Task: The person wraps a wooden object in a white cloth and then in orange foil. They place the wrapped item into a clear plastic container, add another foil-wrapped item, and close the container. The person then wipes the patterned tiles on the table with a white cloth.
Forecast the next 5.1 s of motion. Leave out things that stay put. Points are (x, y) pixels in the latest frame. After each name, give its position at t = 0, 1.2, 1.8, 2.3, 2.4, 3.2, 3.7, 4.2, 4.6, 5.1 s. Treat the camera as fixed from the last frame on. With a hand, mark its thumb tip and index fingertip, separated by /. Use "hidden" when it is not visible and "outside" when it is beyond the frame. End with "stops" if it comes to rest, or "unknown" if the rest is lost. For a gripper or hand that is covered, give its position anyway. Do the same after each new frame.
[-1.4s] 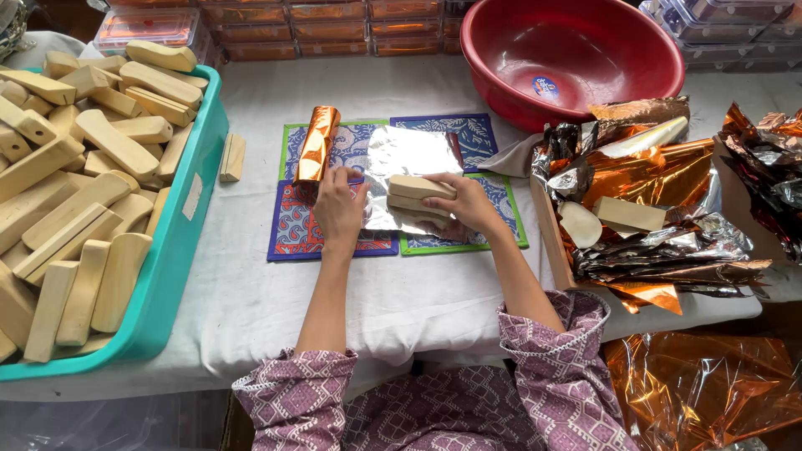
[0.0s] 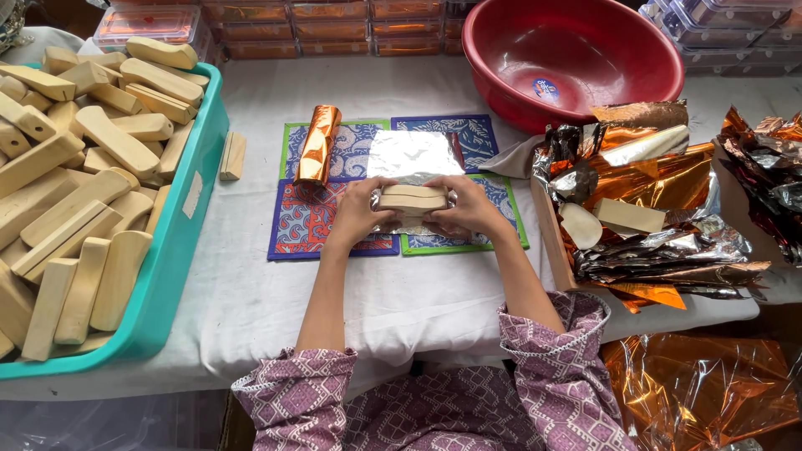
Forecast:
orange and silver foil wrapper: (415, 165) (416, 164) (412, 165) (409, 165) (409, 166) (414, 181) (419, 181) (424, 180) (420, 178) (417, 182)
left hand: (398, 216)/(395, 183) (418, 220)/(411, 212) (403, 215)/(403, 189) (406, 205)/(402, 184) (403, 200)/(400, 183) (401, 191)/(393, 196) (418, 200)/(410, 194) (422, 211)/(413, 199) (421, 209)/(414, 196) (416, 223)/(415, 186)
right hand: (428, 221)/(424, 188) (429, 236)/(421, 181) (436, 228)/(423, 187) (438, 199)/(430, 178) (438, 200)/(431, 175) (444, 184)/(442, 188) (443, 184)/(442, 188) (474, 158)/(477, 142) (431, 193)/(436, 185) (435, 217)/(437, 181)

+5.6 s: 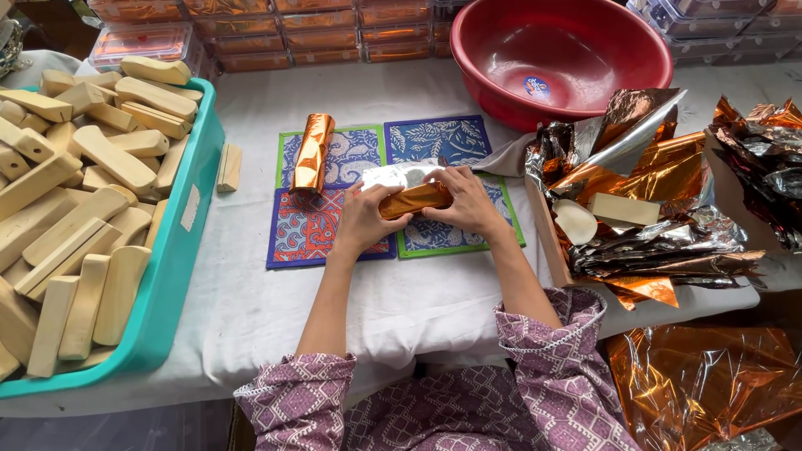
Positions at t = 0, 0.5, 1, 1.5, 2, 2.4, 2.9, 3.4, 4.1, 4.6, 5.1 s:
orange and silver foil wrapper: (409, 192) (412, 196) (410, 197) (411, 203) (409, 199) (410, 201) (412, 202) (408, 208) (415, 203) (415, 208) (420, 203)
left hand: (410, 219)/(401, 190) (408, 228)/(399, 191) (381, 188)/(367, 165) (389, 190)/(378, 174) (375, 184)/(360, 175) (389, 195)/(369, 176) (390, 197)/(381, 183) (369, 179)/(355, 163) (411, 213)/(409, 198) (409, 204)/(403, 203) (415, 219)/(403, 198)
right hand: (425, 215)/(428, 182) (423, 227)/(432, 189) (425, 229)/(431, 192) (426, 231)/(427, 188) (427, 230)/(430, 191) (426, 203)/(431, 169) (438, 197)/(435, 153) (440, 198)/(428, 171) (429, 211)/(424, 180) (427, 203)/(423, 197) (434, 182)/(437, 179)

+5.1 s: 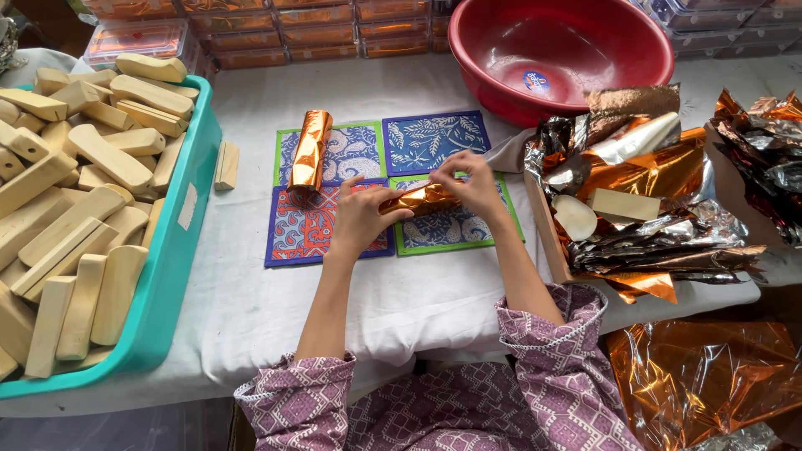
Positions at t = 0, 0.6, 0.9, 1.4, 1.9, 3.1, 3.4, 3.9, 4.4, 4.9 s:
orange and silver foil wrapper: (417, 199) (420, 196) (413, 193) (413, 192) (376, 160) (344, 143) (348, 138) (344, 132) (336, 139) (331, 149)
left hand: (412, 216)/(400, 195) (412, 213)/(400, 194) (409, 207)/(394, 191) (399, 189)/(398, 190) (358, 173)/(366, 174) (338, 158)/(324, 155) (341, 147)/(329, 152) (331, 140)/(320, 148) (315, 139)/(302, 144) (282, 136)/(272, 143)
right hand: (432, 178)/(435, 175) (462, 156)/(469, 136) (458, 164)/(462, 140) (446, 155)/(448, 144) (402, 194)/(426, 178) (384, 199)/(391, 185) (391, 190)/(396, 178) stops

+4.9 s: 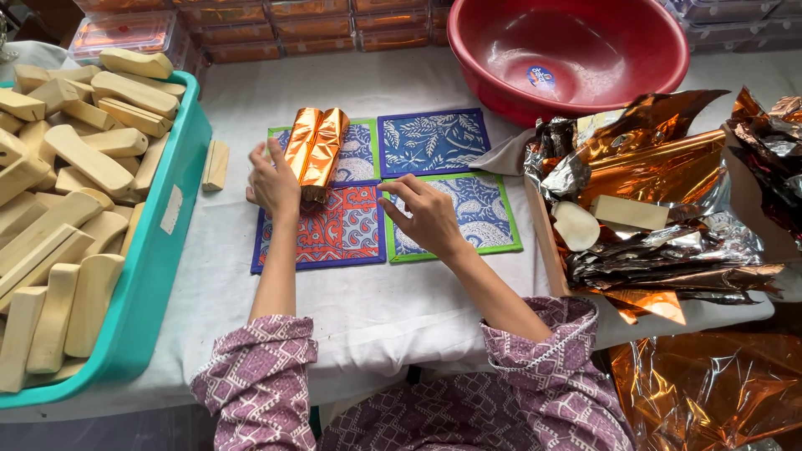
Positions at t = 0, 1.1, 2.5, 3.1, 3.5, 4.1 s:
white cloth: (504, 155) (492, 158) (389, 211) (395, 196) (407, 199) (399, 203)
left hand: (271, 141)/(263, 147) (396, 197)/(394, 188) (359, 167)/(360, 171) (379, 176)/(386, 159) (383, 186)/(383, 178) (365, 180)/(375, 170)
right hand: (378, 202)/(381, 190) (474, 181)/(473, 156) (413, 206)/(413, 184) (399, 207)/(402, 173) (421, 185)/(423, 174) (428, 195)/(423, 188)

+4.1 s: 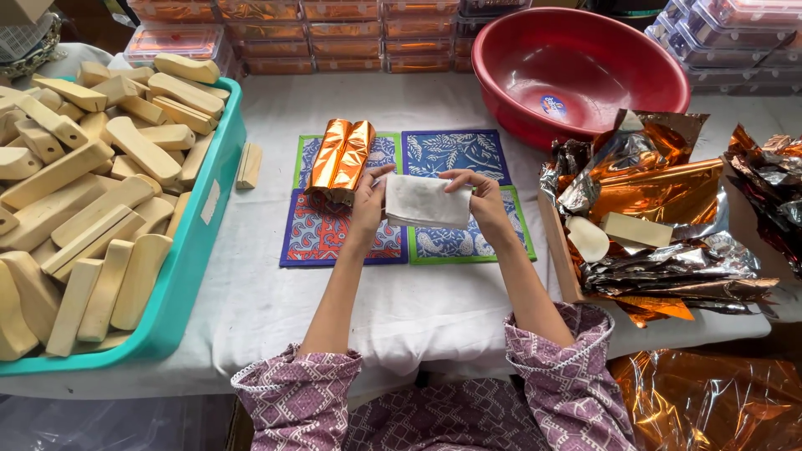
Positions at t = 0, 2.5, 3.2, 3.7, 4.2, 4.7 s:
left hand: (393, 181)/(402, 173) (422, 206)/(422, 193) stops
right hand: (449, 199)/(446, 191) (615, 416)/(629, 386) (615, 440)/(635, 419) (577, 403)/(593, 389) (605, 394)/(616, 380) (622, 405)/(610, 387)

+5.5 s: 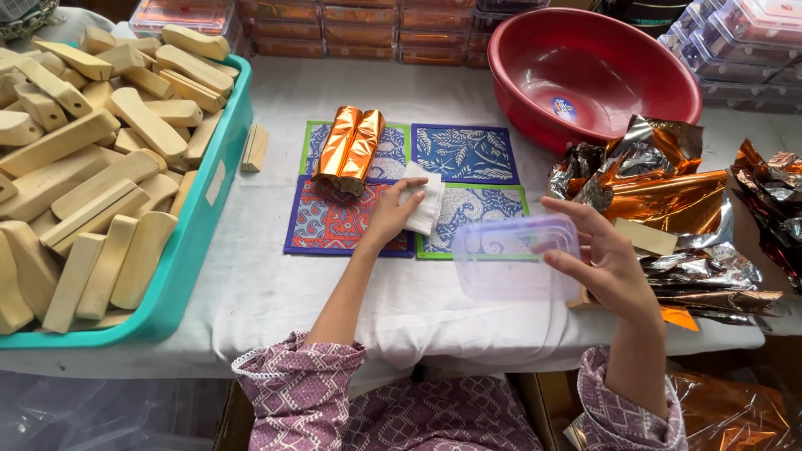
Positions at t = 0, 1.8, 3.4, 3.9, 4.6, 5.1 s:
white cloth: (425, 199) (431, 199) (430, 202) (411, 178) (408, 167) (479, 181)
purple-tinted plastic container: (516, 258) outside hidden hidden hidden hidden
clear plastic container: hidden hidden (577, 422) (493, 254) (434, 188) (420, 179)
left hand: (424, 194)/(426, 180) (431, 195)/(434, 183) (429, 199)/(432, 188) (411, 176)/(411, 160) (406, 170)/(355, 136) (379, 167)/(371, 169)
right hand: (549, 262)/(548, 209) outside/(143, 359) outside (558, 252)/(549, 201) (437, 179)/(436, 163) (495, 170)/(493, 175)

